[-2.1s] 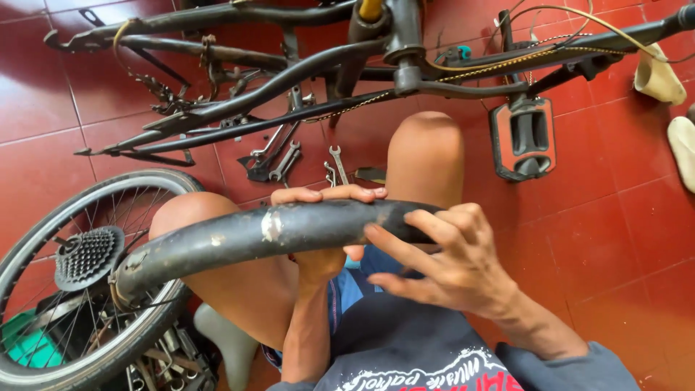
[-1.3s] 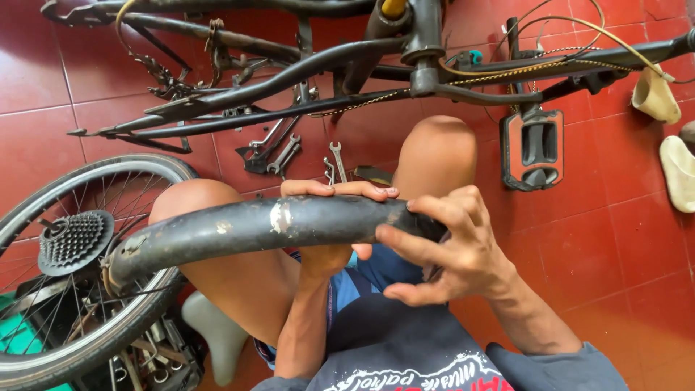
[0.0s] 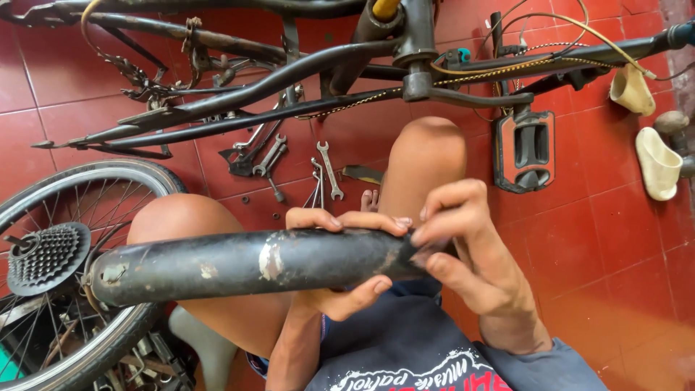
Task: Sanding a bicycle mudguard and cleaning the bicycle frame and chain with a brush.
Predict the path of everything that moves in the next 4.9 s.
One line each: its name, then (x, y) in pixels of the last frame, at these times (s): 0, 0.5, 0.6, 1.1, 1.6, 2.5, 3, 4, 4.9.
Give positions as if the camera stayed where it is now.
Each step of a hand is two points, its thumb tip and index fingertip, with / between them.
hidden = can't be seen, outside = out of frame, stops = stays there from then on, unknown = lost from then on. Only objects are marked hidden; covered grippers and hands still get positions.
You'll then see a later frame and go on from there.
black bicycle mudguard: (266, 261) (263, 258) (265, 257) (264, 250) (188, 201) (128, 159) (88, 170) (96, 165) (103, 164)
small piece of sandpaper: (414, 245) (396, 244) (397, 250) (403, 242) (360, 212) (238, 124) (284, 168) (273, 161) (273, 161)
left hand: (386, 283)/(329, 231) (388, 276)/(333, 226) (386, 275)/(334, 224) (392, 269)/(336, 220) (218, 159)/(222, 143) (144, 145)/(139, 97) (196, 173)/(179, 122) (188, 150)/(171, 95) (183, 147)/(176, 96)
right hand: (431, 260)/(417, 235) (397, 242)/(403, 238) (394, 253)/(399, 242) (401, 242)/(400, 240) (347, 139)/(337, 127) (257, 127)/(244, 115) (290, 164)/(278, 162) (272, 166)/(279, 159) (278, 165)/(280, 158)

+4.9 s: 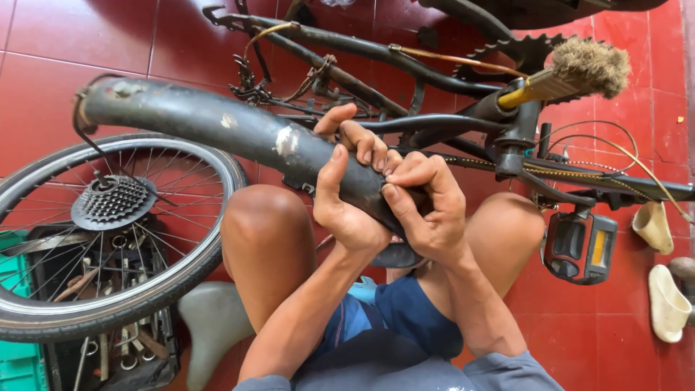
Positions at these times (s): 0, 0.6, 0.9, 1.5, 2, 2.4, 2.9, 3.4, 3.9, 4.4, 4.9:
small piece of sandpaper: (386, 184) (394, 188) (394, 178) (390, 187) (386, 187) (386, 191) (389, 192) (406, 181) (385, 200) (384, 199) (384, 193)
right hand: (388, 188)/(393, 183) (396, 194)/(404, 190) (394, 185)/(400, 182) (389, 190)/(396, 188) (388, 192)/(394, 191) (384, 193)/(392, 193) (388, 195)/(395, 192) (415, 178)/(420, 181) (386, 202)/(393, 201) (385, 204)/(392, 199) (383, 195)/(391, 194)

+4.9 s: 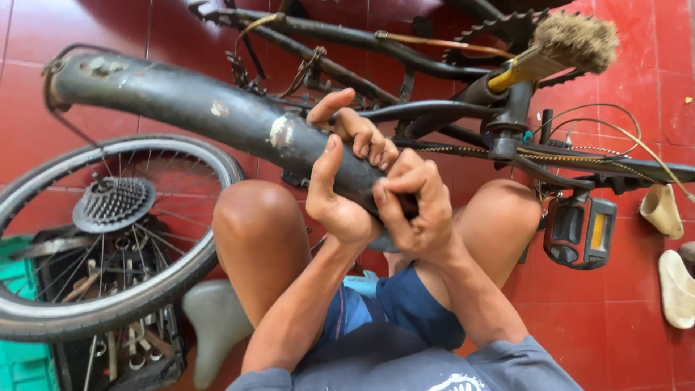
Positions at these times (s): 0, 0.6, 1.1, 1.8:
right hand: (376, 187)/(384, 184) (376, 191)/(381, 187) (391, 178)/(382, 177) (382, 187)/(377, 181)

